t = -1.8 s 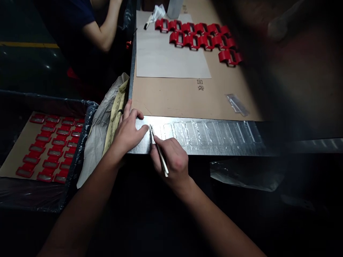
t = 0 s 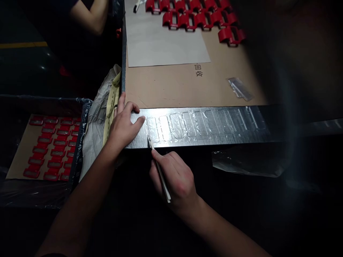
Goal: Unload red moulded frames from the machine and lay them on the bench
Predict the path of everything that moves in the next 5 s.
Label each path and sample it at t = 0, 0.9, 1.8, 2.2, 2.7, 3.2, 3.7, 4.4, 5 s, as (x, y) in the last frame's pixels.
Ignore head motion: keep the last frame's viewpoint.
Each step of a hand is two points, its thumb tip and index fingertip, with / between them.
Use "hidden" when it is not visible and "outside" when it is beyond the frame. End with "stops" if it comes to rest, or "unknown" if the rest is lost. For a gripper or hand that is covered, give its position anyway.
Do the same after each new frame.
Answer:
white craft knife: (160, 175) (192, 177) (223, 185) (182, 171) (296, 180) (301, 152) (163, 136) (212, 150) (243, 141)
left hand: (141, 118)/(138, 115) (134, 122)/(138, 119) (131, 138)/(136, 143) (142, 151)/(150, 157) (168, 143)/(171, 134) (142, 136)/(140, 125) (130, 138)/(132, 130) (223, 160)/(218, 154) (238, 144)/(237, 136)
right hand: (156, 163)/(151, 152) (180, 172)/(180, 160) (204, 178)/(209, 167) (167, 167)/(172, 168) (281, 178)/(294, 172) (293, 165)/(304, 158) (175, 140)/(163, 136) (217, 168)/(223, 152) (272, 144)/(266, 134)

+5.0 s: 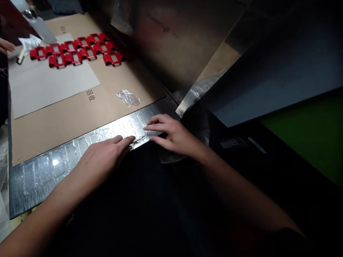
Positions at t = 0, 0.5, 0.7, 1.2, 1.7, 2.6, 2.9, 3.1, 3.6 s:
white craft knife: (137, 143) (138, 140) (138, 140) (122, 149) (94, 163) (45, 176) (47, 166) (49, 163) (69, 137)
left hand: (129, 149)/(135, 140) (126, 149)/(139, 137) (125, 150)/(137, 138) (106, 160)/(120, 145) (73, 174)/(92, 159) (34, 190)/(44, 176) (41, 177)/(47, 168) (40, 178)/(45, 169) (67, 143)/(72, 135)
right hand: (153, 136)/(144, 131) (147, 137)/(141, 137) (148, 136)/(141, 137) (149, 137)/(140, 134) (142, 138)/(141, 133) (144, 134)/(141, 132) (153, 132)/(147, 131) (182, 130)/(176, 125) (193, 149)/(189, 145)

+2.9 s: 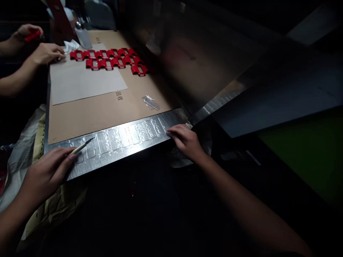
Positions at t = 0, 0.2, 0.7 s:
white craft knife: (79, 148) (80, 146) (102, 127)
left hand: (74, 157)/(78, 151) (72, 158)/(77, 151) (102, 131)/(103, 126)
right hand: (173, 133)/(167, 132) (196, 136)/(190, 131) (198, 156)/(194, 152)

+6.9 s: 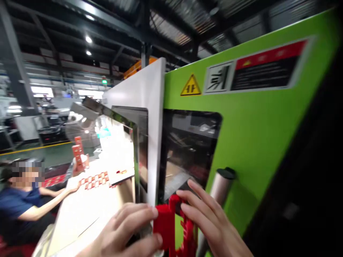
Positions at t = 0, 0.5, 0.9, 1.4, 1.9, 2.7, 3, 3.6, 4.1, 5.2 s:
red moulded frame: hidden (81, 195) (66, 154) (78, 134) (65, 124) (39, 148) (69, 192) (83, 200) (92, 193) (89, 194)
red moulded frame: (185, 228) (90, 197) (106, 172) (111, 152) (89, 138) (64, 142) (86, 186) (90, 193) (98, 185) (101, 183)
right hand: (185, 249)/(183, 212) (102, 209)/(96, 175) (106, 204)/(109, 157) (125, 153)/(115, 147) (104, 134)/(84, 136) (78, 139)/(62, 143) (86, 190)/(98, 186) (93, 203)/(96, 189) (102, 194)/(104, 182) unknown

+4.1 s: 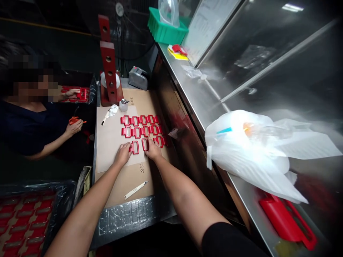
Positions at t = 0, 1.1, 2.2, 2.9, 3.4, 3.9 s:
clear plastic window inserts: (162, 178) (162, 178) (162, 178) (160, 175) (156, 174) (163, 206)
left hand: (132, 151)/(132, 147) (143, 156)/(144, 149) (129, 152)/(131, 148) (124, 177)/(122, 176) (121, 211)/(117, 211) (141, 212)/(137, 205)

